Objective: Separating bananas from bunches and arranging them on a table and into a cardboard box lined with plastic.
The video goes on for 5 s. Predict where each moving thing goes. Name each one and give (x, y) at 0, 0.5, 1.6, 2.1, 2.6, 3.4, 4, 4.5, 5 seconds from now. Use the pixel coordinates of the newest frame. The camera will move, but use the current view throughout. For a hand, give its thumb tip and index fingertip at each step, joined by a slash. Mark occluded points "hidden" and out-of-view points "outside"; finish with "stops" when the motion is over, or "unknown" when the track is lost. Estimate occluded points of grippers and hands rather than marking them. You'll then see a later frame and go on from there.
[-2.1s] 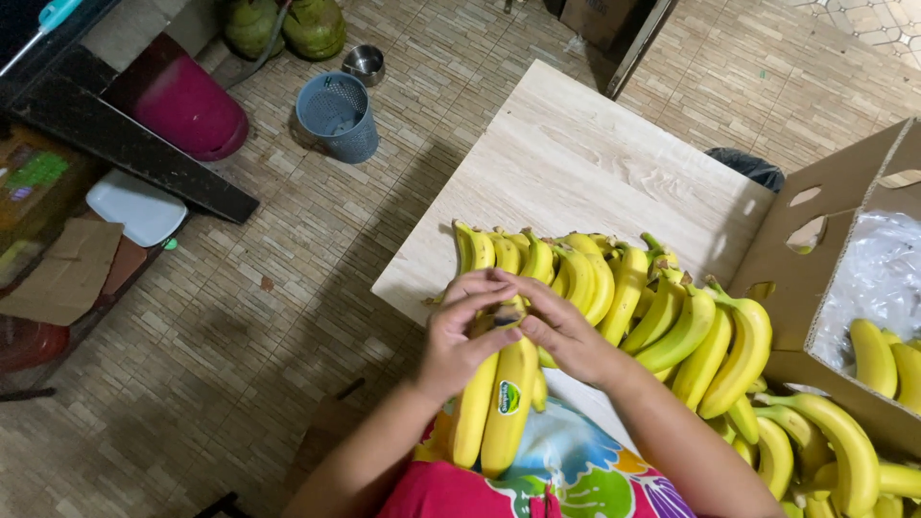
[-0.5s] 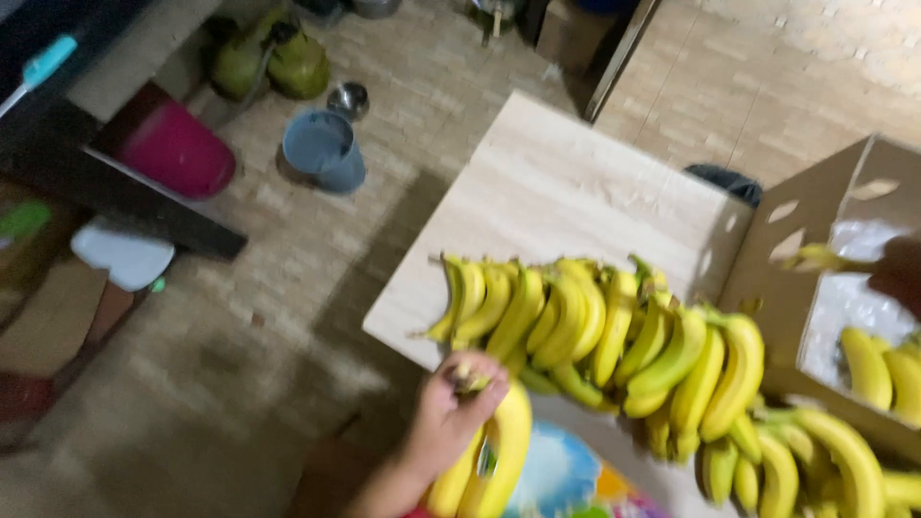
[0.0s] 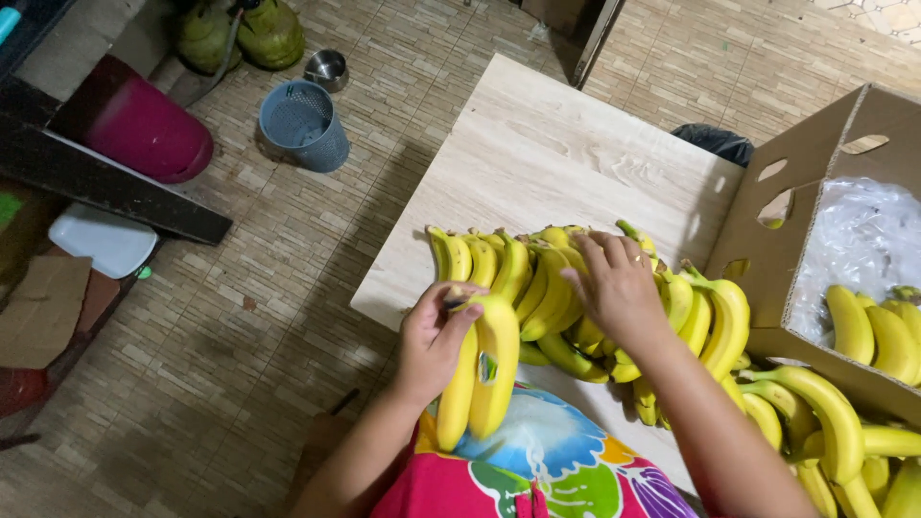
small banana bunch with sticker: (478, 371) (449, 376) (406, 292) (422, 290) stops
single yellow banana: hidden (531, 388) (617, 303) (611, 317) stops
large banana bunch with sticker: hidden hidden outside outside outside outside outside outside (901, 272)
left hand: (480, 304)/(480, 292) (489, 320)/(497, 318) (436, 264)/(398, 228) (720, 300)/(656, 199) outside (857, 312)/(858, 276) (862, 313)/(855, 280) (883, 331)/outside outside
right hand: (562, 275)/(575, 247) (512, 346)/(509, 315) (590, 325)/(614, 293) (679, 371)/(700, 345) outside outside outside outside outside

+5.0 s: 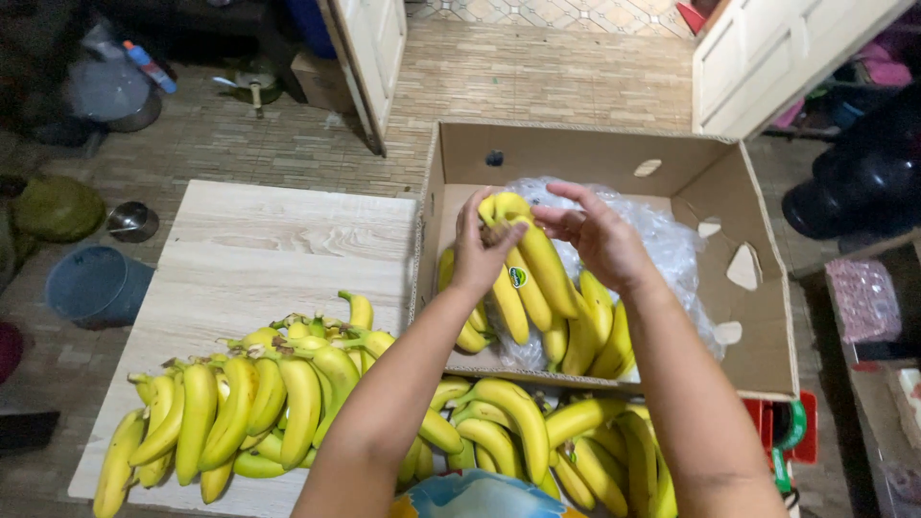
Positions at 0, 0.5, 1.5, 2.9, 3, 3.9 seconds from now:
large banana bunch with sticker: (525, 270) (511, 299) (507, 309) (499, 275) (503, 274) (498, 299)
curved yellow banana pair: hidden hidden hidden (562, 262) (550, 249) (555, 239)
left hand: (529, 236)/(493, 191) (530, 265)/(512, 221) (513, 270)/(528, 235) (507, 247)/(487, 216) (513, 253)/(495, 217) (521, 271)/(528, 234)
right hand: (579, 203)/(550, 191) (523, 269)/(527, 249) (523, 269)/(536, 268) (602, 240)/(625, 227) (581, 239)/(610, 206) (520, 264)/(521, 258)

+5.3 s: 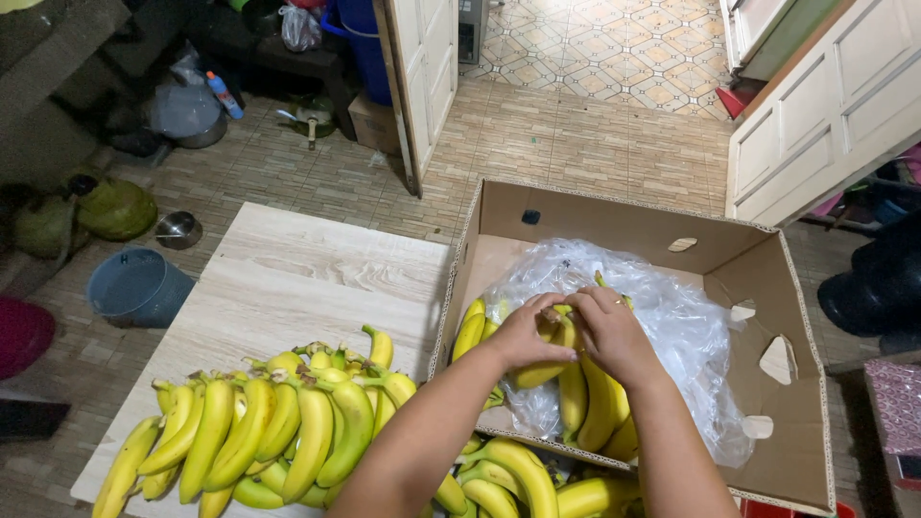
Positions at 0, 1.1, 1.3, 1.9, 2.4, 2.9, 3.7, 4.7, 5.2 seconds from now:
large banana bunch with sticker: (544, 353) (487, 303) (482, 303) (491, 309) (466, 317) (472, 294) (541, 348) (522, 352) (554, 300)
single yellow banana: hidden hidden hidden hidden (672, 358) (651, 338) stops
long banana with sticker: hidden hidden hidden hidden hidden hidden hidden (688, 348) (676, 333)
left hand: (575, 360)/(568, 304) (556, 325)/(563, 306) (561, 331)/(569, 321) (582, 354)/(590, 343) (561, 303)/(563, 304) (546, 282)/(544, 253) (561, 305)/(566, 289) (509, 278)/(509, 278) (499, 286)/(495, 297)
right hand: (570, 316)/(565, 305) (555, 325)/(563, 322) (563, 338)/(569, 332) (603, 382)/(585, 358) (710, 337)/(723, 340) (585, 355)/(594, 309) (562, 305)/(555, 294) (750, 307)/(758, 303) (625, 338)/(637, 321)

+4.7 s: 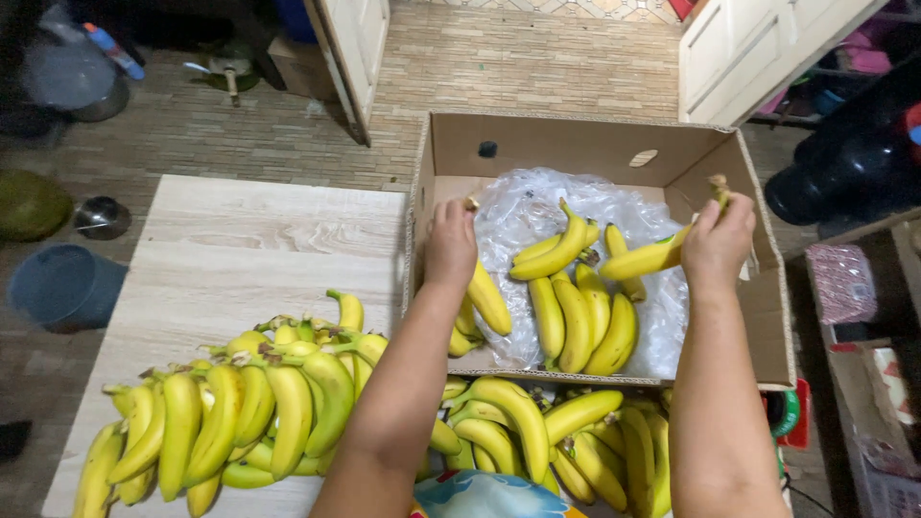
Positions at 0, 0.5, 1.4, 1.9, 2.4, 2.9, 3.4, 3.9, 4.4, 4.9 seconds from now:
large banana bunch with sticker: (485, 292) (513, 228) (512, 237) stops
bunch of three bananas: (460, 324) (460, 324) (460, 324) (460, 324) (436, 290) (470, 283) (469, 259) (482, 264) (505, 242) (513, 264)
left hand: (466, 214)/(466, 213) (457, 224)/(455, 236) (488, 307)/(486, 302) (476, 317)/(479, 310) (479, 323)/(481, 314) (502, 258)/(489, 261) (468, 203)/(480, 217) (471, 198)/(491, 212) (533, 251)/(488, 193) (521, 241)/(492, 194)
right hand: (707, 206)/(715, 200) (590, 257)/(600, 237) (538, 349)/(536, 336) (535, 316)/(534, 301) (535, 313)/(533, 300) (523, 308)/(521, 266) (485, 311)/(488, 238) (484, 307)/(488, 229) (492, 279)/(523, 224) (517, 237)/(513, 225)

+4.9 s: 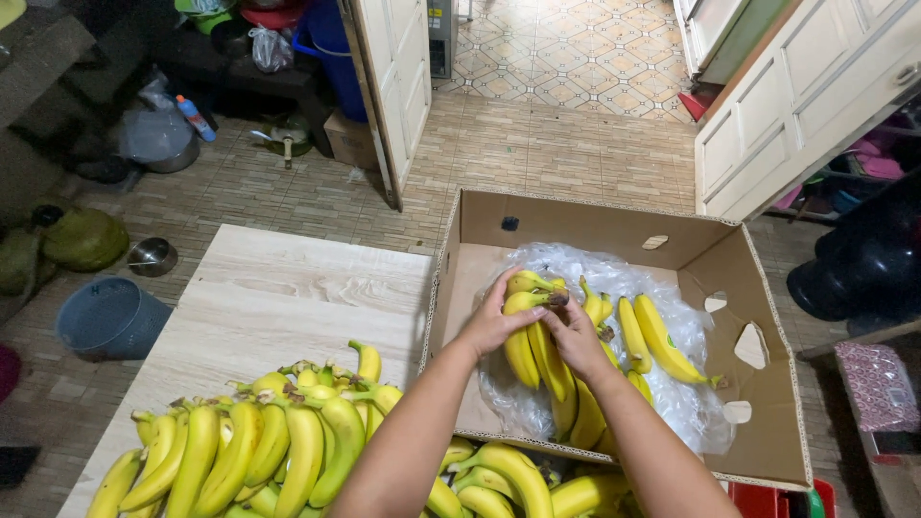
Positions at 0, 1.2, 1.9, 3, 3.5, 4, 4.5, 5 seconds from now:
bunch of three bananas: (534, 334) (511, 352) (498, 345) (497, 339) (504, 316) (500, 328) (515, 336) (536, 357)
curved yellow banana: hidden hidden hidden hidden (621, 340) (546, 293) (535, 284) (535, 284)
left hand: (543, 313)/(519, 267) (536, 347)/(533, 319) (537, 331)/(544, 308) (536, 349)/(559, 339) (522, 298)/(528, 293) (517, 283)/(517, 270) (553, 314)/(543, 276) (550, 310)/(556, 291)
right hand: (540, 309)/(537, 298) (527, 332)/(520, 319) (532, 330)/(536, 320) (548, 351)/(550, 339) (656, 298)/(667, 300) (547, 332)/(551, 309) (529, 321)/(538, 295) (559, 314)/(552, 296)

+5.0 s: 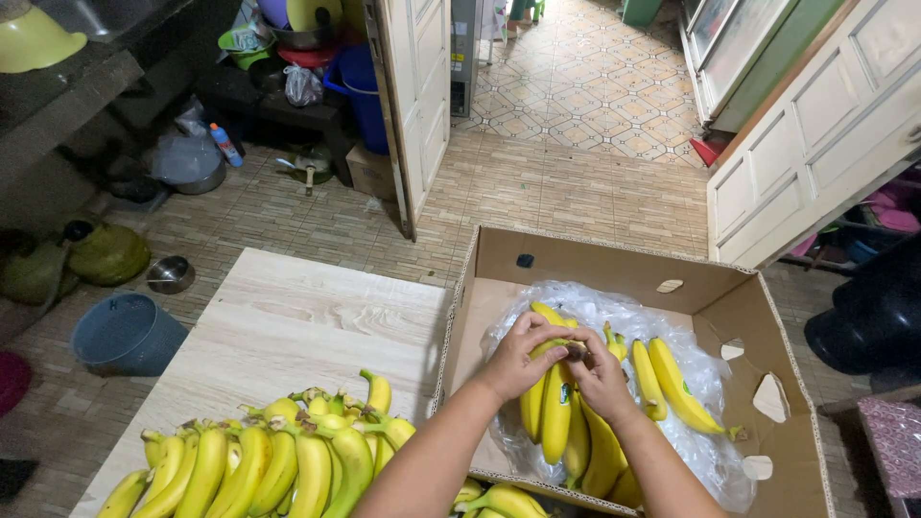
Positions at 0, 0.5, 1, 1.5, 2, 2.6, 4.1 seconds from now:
bunch of three bananas: (548, 396) (551, 397) (552, 402) (552, 406) (537, 387) (510, 394) (505, 414)
yellow banana with sticker: hidden hidden hidden hidden hidden (576, 372) (660, 332)
left hand: (564, 349)/(571, 330) (563, 349)/(566, 338) (559, 351)/(560, 338) (556, 349)/(557, 338) (548, 347)/(542, 344) (512, 338)/(518, 324) (506, 362)/(500, 350)
right hand: (572, 352)/(565, 334) (566, 349)/(556, 332) (557, 351)/(554, 332) (555, 348)/(559, 331) (564, 348)/(570, 334) (615, 337)/(617, 333) (697, 331)/(718, 333)

